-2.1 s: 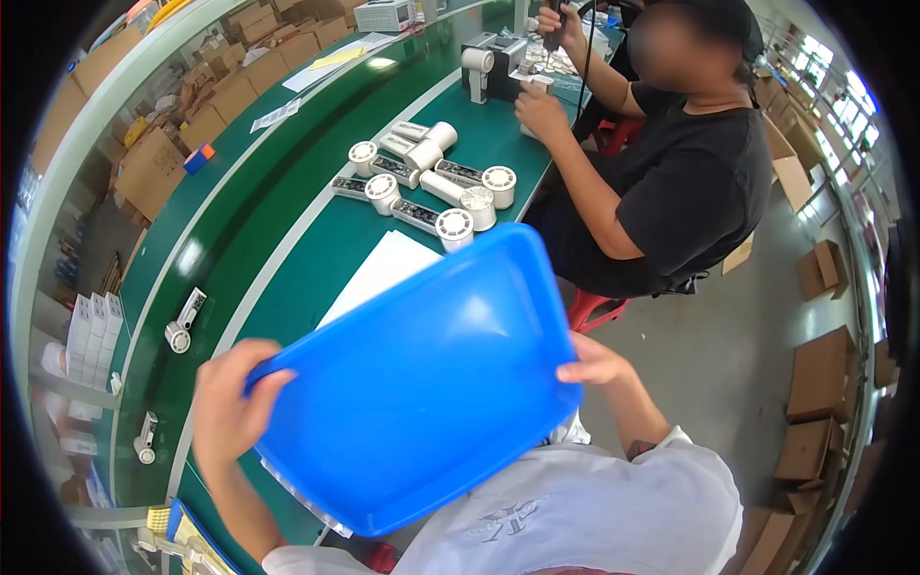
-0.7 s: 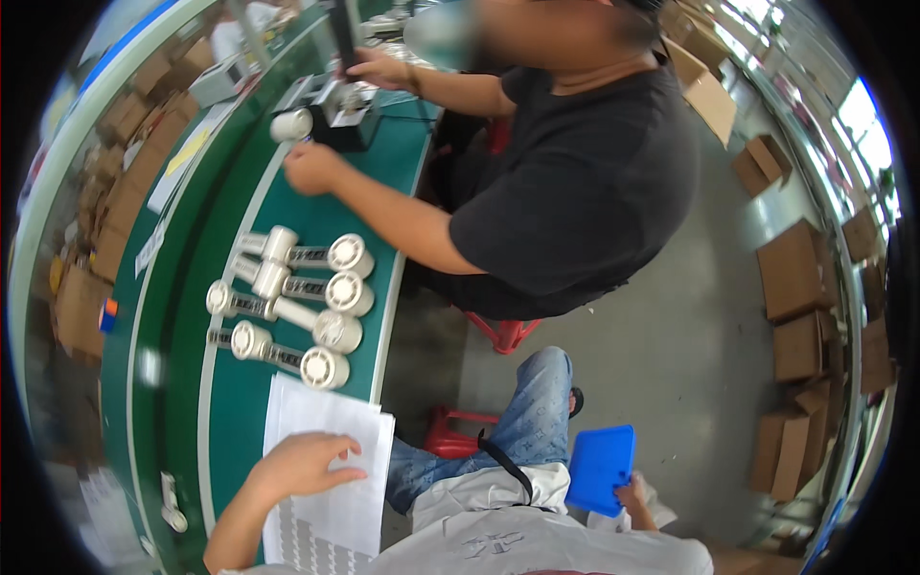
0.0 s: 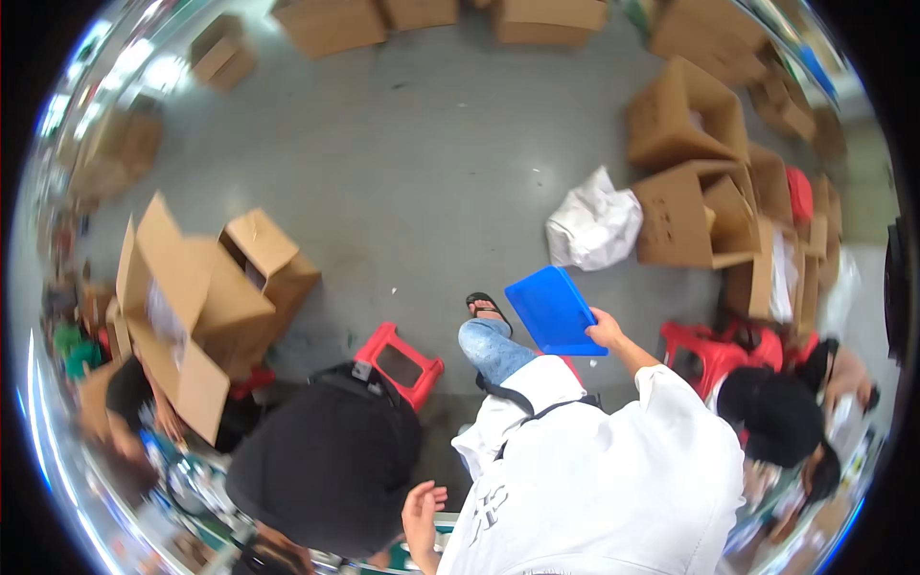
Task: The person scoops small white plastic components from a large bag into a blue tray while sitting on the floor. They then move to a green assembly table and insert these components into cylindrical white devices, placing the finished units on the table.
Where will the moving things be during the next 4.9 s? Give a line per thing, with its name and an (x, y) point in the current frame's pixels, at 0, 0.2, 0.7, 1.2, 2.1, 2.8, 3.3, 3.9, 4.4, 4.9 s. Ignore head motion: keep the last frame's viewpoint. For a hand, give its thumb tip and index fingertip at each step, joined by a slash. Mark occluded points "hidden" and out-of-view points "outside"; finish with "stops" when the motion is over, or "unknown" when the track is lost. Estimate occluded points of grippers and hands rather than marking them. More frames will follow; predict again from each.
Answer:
blue plastic tray: (555, 312) (579, 325) (616, 325) (645, 297) (629, 241) (630, 246) (634, 240) (618, 230) (623, 214) (614, 238)
white woven sack: (594, 223) (594, 223) (594, 223) (594, 223) (582, 225) (598, 219) (619, 215) (606, 220) (612, 214) (577, 231)
left hand: (429, 492)/(432, 483) (378, 430)/(382, 424) (332, 300)/(334, 313) (503, 99)/(494, 93) (569, 189)/(569, 184) (606, 181)/(607, 178) (631, 188)/(637, 187) (588, 232)/(580, 212) (596, 195)/(603, 190) (562, 230)/(554, 215)
right hand: (589, 333)/(583, 314) (601, 350)/(603, 334) (627, 357)/(623, 358) (644, 322)/(642, 327) (638, 276)/(647, 267) (646, 278)/(651, 264) (638, 273)/(646, 259) (627, 260)/(633, 246) (633, 240)/(635, 232) (630, 250)/(630, 246)

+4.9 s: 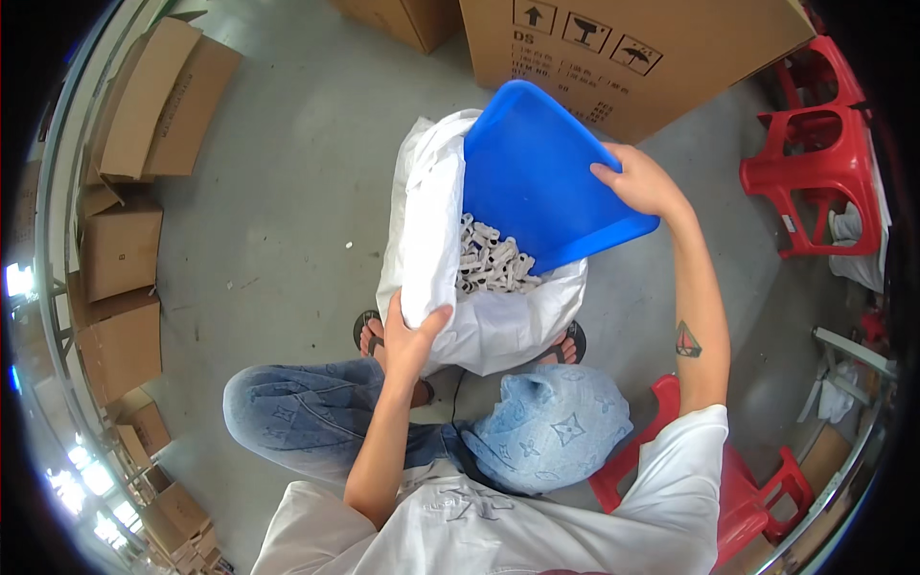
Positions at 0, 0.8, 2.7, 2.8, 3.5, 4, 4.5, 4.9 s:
blue plastic tray: (543, 184) (542, 242) (549, 223) (539, 216) (531, 228) (525, 226) (578, 245) (685, 271)
white woven sack: (477, 252) (495, 241) (432, 188) (446, 188) (403, 180) (414, 184) (424, 183) (401, 172)
left hand: (445, 305)/(414, 284) (484, 192)/(476, 181) (341, 126)/(339, 132) (351, 116)/(347, 123) (331, 103)/(323, 114) (349, 102)/(340, 112) (350, 100)/(342, 104) (279, 95)/(279, 96)
right hand: (597, 167)/(585, 155) (545, 243)/(542, 234) (584, 259)/(583, 247) (574, 254)/(571, 241) (611, 283)/(605, 269) (589, 269)/(583, 258) (639, 311)/(635, 292) (702, 346)/(697, 325)

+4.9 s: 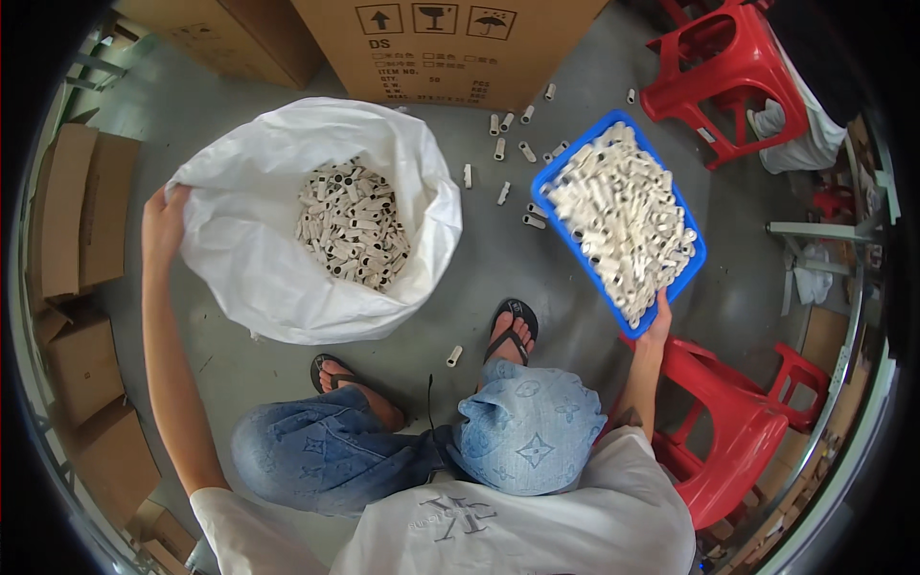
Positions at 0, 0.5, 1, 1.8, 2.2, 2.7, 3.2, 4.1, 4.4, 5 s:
blue plastic tray: (621, 223) (647, 191) (626, 195) stops
small white plastic component: (454, 355) (454, 355) (454, 355) (466, 293) (483, 220) hidden hidden hidden hidden hidden
small white plastic component: (593, 249) (593, 249) (593, 249) (576, 208) hidden hidden hidden hidden hidden hidden
small white plastic component: (550, 203) (550, 203) (550, 203) (550, 203) (550, 203) (550, 203) (550, 203) (555, 197) (574, 198) hidden
small white plastic component: (503, 193) (503, 193) (503, 193) (503, 193) (503, 193) (506, 187) (562, 178) hidden hidden hidden
small white plastic component: (467, 175) (467, 175) (467, 175) (467, 175) (467, 175) (467, 175) (467, 175) (463, 179) (496, 176) hidden
small white plastic component: hidden (552, 164) (552, 164) (552, 164) (552, 164) (552, 164) (552, 164) (552, 164) (552, 164) (621, 162)
left hand: (183, 185)/(184, 185) (178, 244)/(170, 203) (440, 382)/(430, 371) (471, 307)/(462, 288) (500, 225)/(477, 229) (510, 199)/(496, 189) (558, 188)/(555, 184) (468, 186)/(455, 170) (499, 178)/(496, 173) (507, 161)/(490, 157)
right hand: (661, 286)/(650, 268) (669, 242)/(659, 233) (653, 246)/(643, 250) (569, 214)/(567, 202) (539, 225)/(548, 195) (538, 233)/(536, 216) (657, 215)/(666, 209) (563, 202)/(559, 183) (576, 178)/(575, 171) (605, 168)/(613, 169)

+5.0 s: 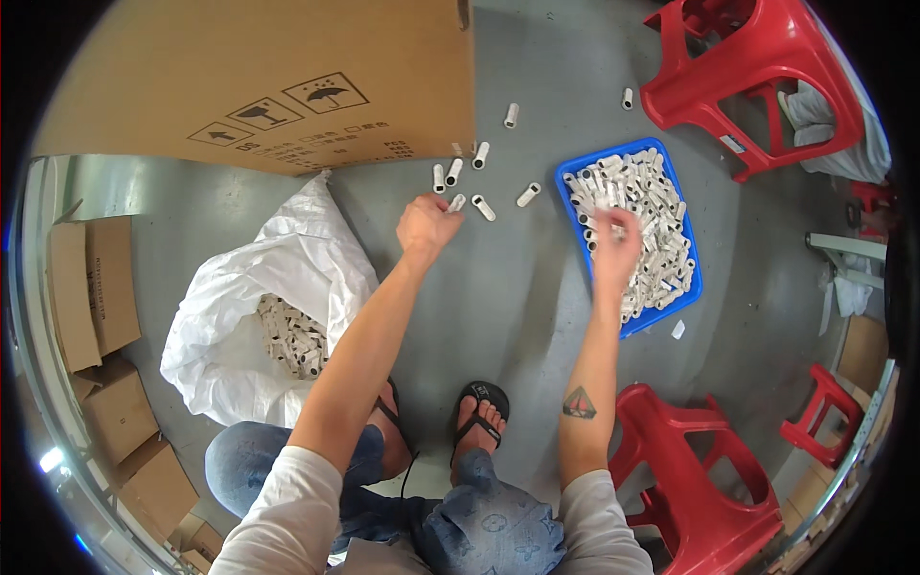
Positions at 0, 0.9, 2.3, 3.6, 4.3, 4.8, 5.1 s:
small white plastic component: (438, 178) (439, 176) (452, 194) hidden hidden hidden hidden
small white plastic component: (454, 171) (454, 171) (471, 185) (556, 139) (554, 133) (566, 110) (551, 120)
small white plastic component: (627, 98) (627, 98) (627, 98) (636, 94) (603, 88) (566, 82) hidden
left hand: (463, 215)/(445, 210) (445, 191)/(429, 174) (478, 195)/(463, 189) (499, 227)/(482, 196) stops
right hand: (586, 212)/(598, 211) (533, 209)/(528, 191) (625, 201)/(639, 197) (627, 98)/(639, 97) (550, 126)/(569, 131) (567, 87)/(554, 75) (510, 95)/(523, 109)

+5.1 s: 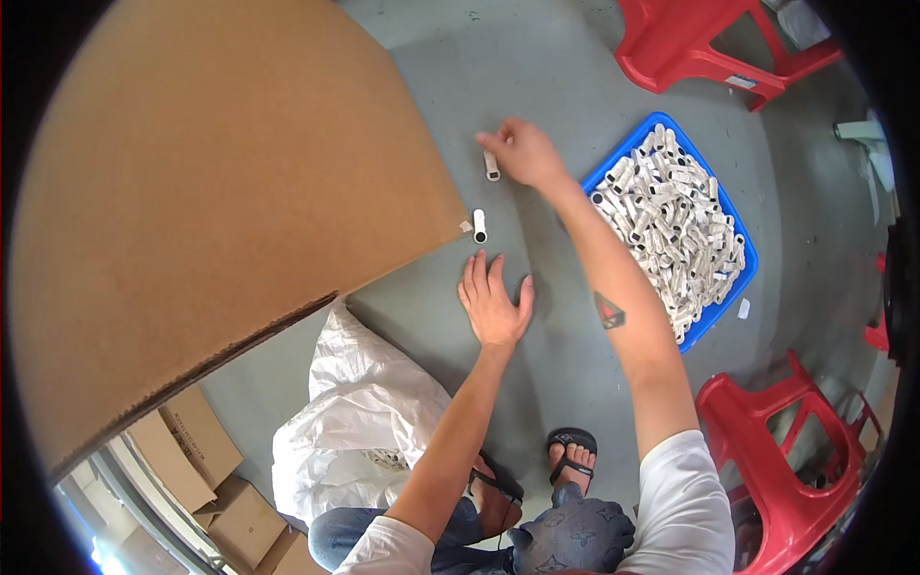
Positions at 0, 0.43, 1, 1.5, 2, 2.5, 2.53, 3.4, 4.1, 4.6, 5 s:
blue plastic tray: (667, 230) (667, 230) (667, 230) (667, 230) (667, 230) (655, 218) (655, 216) (689, 214) (717, 270) (735, 269) (738, 287)
white woven sack: (359, 421) (359, 421) (359, 421) (359, 421) (359, 421) (359, 421) (359, 421) (374, 444) (385, 422) (365, 423) (366, 365)
small white plastic component: (533, 159) (519, 179) hidden hidden hidden hidden hidden hidden hidden hidden hidden
left hand: (526, 281)/(499, 257) (525, 280)/(498, 257) (526, 279)/(499, 255) (524, 280)/(497, 256) (526, 277)/(495, 254) (493, 328)/(479, 314) (472, 347)/(459, 333) (326, 474)/(311, 460) (484, 405)/(436, 377) (425, 371)/(430, 348) (411, 285)/(417, 266)
right hand: (477, 142)/(498, 146) (495, 156)/(490, 155) (491, 218)/(474, 200) (517, 223)/(511, 206) (709, 277)/(729, 260) (697, 297)/(703, 294) (695, 297)/(701, 292) (730, 326)/(726, 292) (752, 399)/(747, 353) (761, 404)/(760, 356) (759, 419)/(761, 370)

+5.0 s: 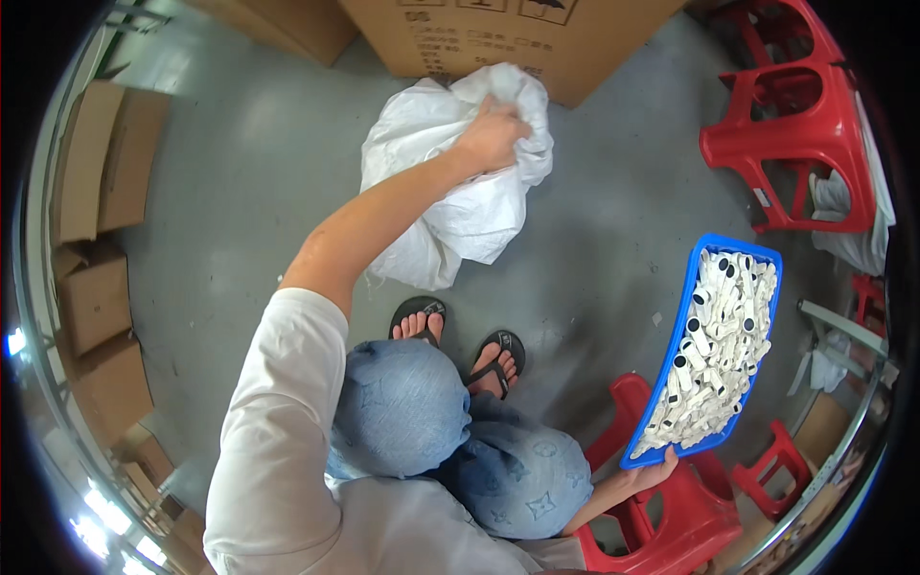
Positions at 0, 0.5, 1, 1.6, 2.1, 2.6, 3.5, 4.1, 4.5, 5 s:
blue plastic tray: (712, 354) (679, 342) (674, 356) (735, 434) (756, 470) (775, 411) (778, 342) (747, 396) (735, 402) (732, 404)
white woven sack: (453, 172) (494, 236) (458, 161) (458, 161) (458, 161) hidden hidden hidden hidden hidden
left hand: (509, 149)/(527, 141) (498, 230)/(504, 193) (336, 347)/(326, 348) (453, 199)/(441, 205) unknown
right hand: (669, 450)/(682, 421) (650, 451)/(660, 415) (624, 470)/(646, 448) (621, 546)/(667, 522) (618, 561)/(670, 545) (680, 516)/(713, 501) (634, 524)/(642, 512) (634, 510)/(642, 504) (638, 501)/(645, 496) (627, 520)/(638, 510)

